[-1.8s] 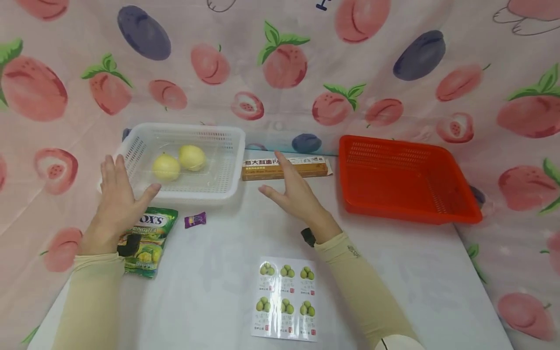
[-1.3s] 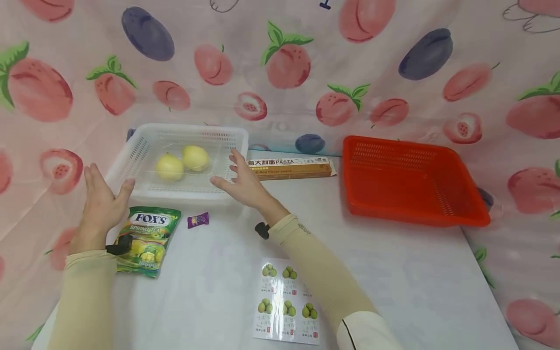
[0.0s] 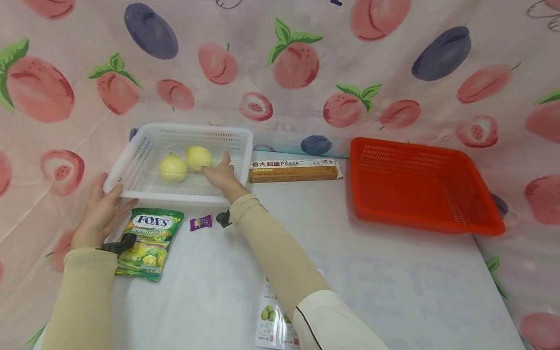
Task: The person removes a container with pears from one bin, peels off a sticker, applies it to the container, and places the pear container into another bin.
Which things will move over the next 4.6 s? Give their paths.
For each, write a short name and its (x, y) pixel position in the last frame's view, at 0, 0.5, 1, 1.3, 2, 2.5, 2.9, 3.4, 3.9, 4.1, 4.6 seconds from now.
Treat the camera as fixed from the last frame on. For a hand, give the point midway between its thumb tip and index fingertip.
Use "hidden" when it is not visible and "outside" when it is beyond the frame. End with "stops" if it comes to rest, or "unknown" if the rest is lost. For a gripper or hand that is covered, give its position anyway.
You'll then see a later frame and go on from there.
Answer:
clear plastic container with two pears: (186, 164) (186, 164) (185, 163) (178, 156) (213, 136) (269, 148) (296, 168) (304, 197) (300, 213) (302, 213) (301, 208)
left hand: (118, 176) (117, 176) (117, 175) (118, 175) (119, 175) (118, 176) (119, 177) (119, 177) (118, 178) (114, 179) (150, 171)
right hand: (218, 159) (218, 170) (221, 164) (218, 158) (257, 145) (308, 158) (333, 177) (348, 208) (341, 222) stops

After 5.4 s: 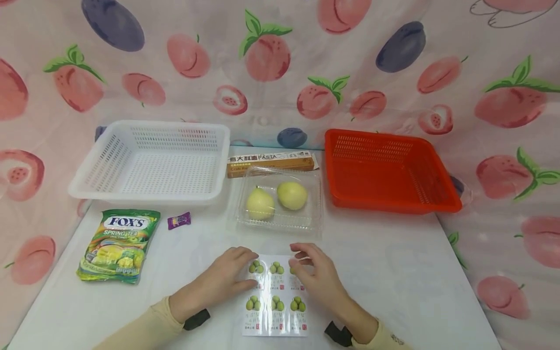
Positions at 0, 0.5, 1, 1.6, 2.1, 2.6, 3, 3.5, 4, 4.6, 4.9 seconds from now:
pear label sticker: (255, 273) (255, 273) (255, 273) (257, 275) (264, 274) (267, 276) (268, 275) (272, 273) (277, 260) (281, 243) (284, 225)
left hand: (259, 269) (261, 270) (261, 270) (266, 265) (269, 262) (270, 262) (262, 263) (253, 260) (261, 252) (274, 244) (277, 228)
right hand: (292, 253) (277, 268) (276, 271) (276, 270) (279, 267) (279, 271) (279, 271) (284, 269) (288, 257) (293, 242) (296, 223)

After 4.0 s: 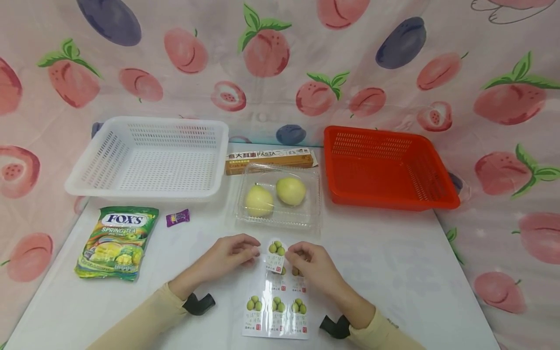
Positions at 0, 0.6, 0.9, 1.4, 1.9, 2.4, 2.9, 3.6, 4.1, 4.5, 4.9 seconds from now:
pear label sticker: (276, 257) (280, 241) (283, 223) (286, 195) (286, 185) stops
left hand: (260, 249) (273, 242) (276, 225) (280, 198) (281, 187) (278, 189) (277, 191) (278, 191) (276, 194) (256, 193) (244, 198)
right hand: (287, 254) (292, 239) (295, 220) (298, 194) (297, 183) (295, 185) (293, 186) (293, 187) (296, 186) (347, 174) (427, 169)

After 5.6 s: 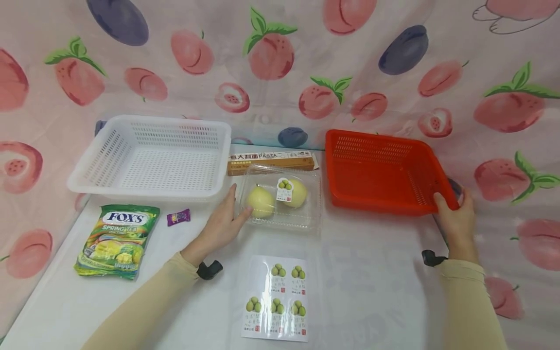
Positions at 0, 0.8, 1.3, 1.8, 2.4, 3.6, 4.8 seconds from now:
clear plastic container with two pears: (281, 198) (282, 198) (279, 197) (283, 179) (317, 164) (380, 157) (382, 170)
pear label sticker: (284, 190) (285, 189) (282, 186) (287, 170) (321, 148) (384, 142) (386, 161)
left hand: (244, 195) (247, 189) (245, 189) (247, 174) (278, 153) (347, 143) (358, 156)

